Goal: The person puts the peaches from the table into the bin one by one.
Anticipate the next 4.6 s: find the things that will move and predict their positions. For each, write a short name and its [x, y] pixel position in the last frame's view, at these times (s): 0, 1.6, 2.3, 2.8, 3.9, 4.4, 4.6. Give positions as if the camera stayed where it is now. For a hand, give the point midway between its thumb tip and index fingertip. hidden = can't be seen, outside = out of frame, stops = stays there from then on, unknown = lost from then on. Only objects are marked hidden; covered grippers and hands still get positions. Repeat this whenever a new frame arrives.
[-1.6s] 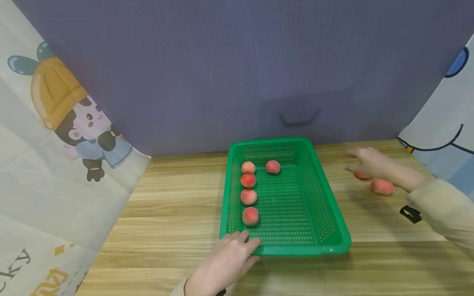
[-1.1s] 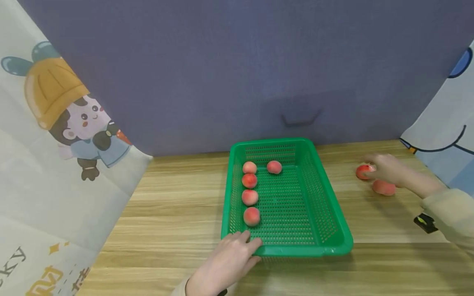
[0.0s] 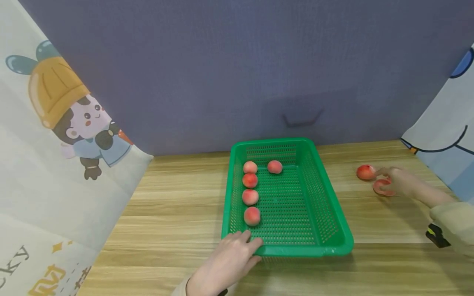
pale pink peach: [384, 188] hidden [379, 178] [373, 173] [357, 153] [341, 146] [335, 144]

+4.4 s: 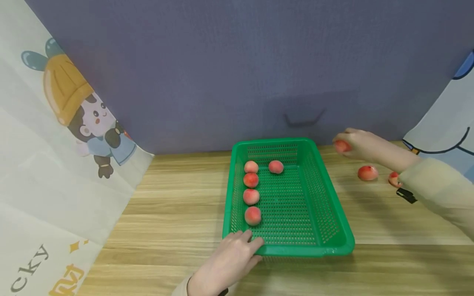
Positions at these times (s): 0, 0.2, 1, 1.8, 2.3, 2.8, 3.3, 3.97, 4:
pale pink peach: [343, 146] [336, 144] [309, 137] [292, 137] [284, 144] [280, 150] [278, 157] [277, 163] [277, 163]
left hand: [264, 257] [265, 257] [271, 247] [278, 235] stops
right hand: [343, 149] [336, 147] [309, 139] [292, 140] [284, 146] [279, 152] [278, 159] [278, 165] [278, 165]

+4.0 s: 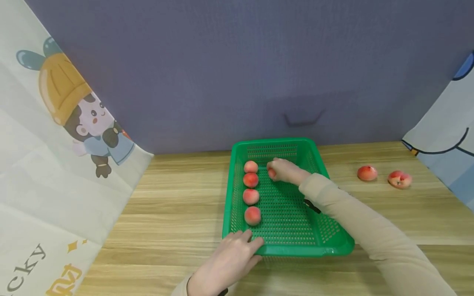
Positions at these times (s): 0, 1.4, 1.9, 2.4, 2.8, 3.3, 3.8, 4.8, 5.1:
pale pink peach: [274, 173] [280, 165] stops
left hand: [264, 257] [276, 237] stops
right hand: [275, 176] [280, 171] [279, 172] [278, 172] [279, 169] [279, 166] [279, 162] [306, 152] [316, 150]

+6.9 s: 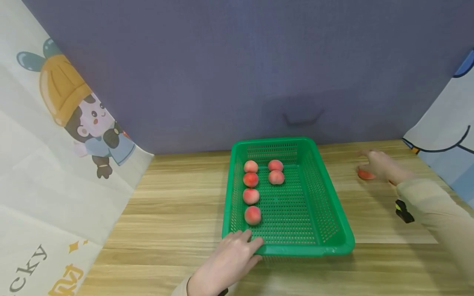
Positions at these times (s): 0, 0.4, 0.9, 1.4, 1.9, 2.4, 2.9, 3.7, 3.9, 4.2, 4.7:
red-topped peach: [367, 173] [367, 173] [366, 172] [366, 171] [366, 171] [364, 168] [360, 164] [358, 157] [356, 155] [351, 155] [344, 154]
right hand: [361, 161] [363, 165] [365, 168] [365, 171] [366, 172] [364, 167] [359, 164] [357, 157] [355, 155] [351, 156] [343, 156]

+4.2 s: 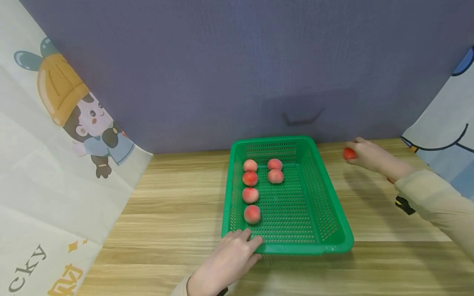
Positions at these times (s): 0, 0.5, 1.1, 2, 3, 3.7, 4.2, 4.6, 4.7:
red-topped peach: [350, 154] [343, 153] [335, 150] [308, 147] [283, 156] [276, 169] [275, 177] [276, 181] [276, 182]
right hand: [350, 155] [342, 155] [333, 151] [307, 150] [282, 162] [275, 173] [277, 182] [278, 188] [279, 189]

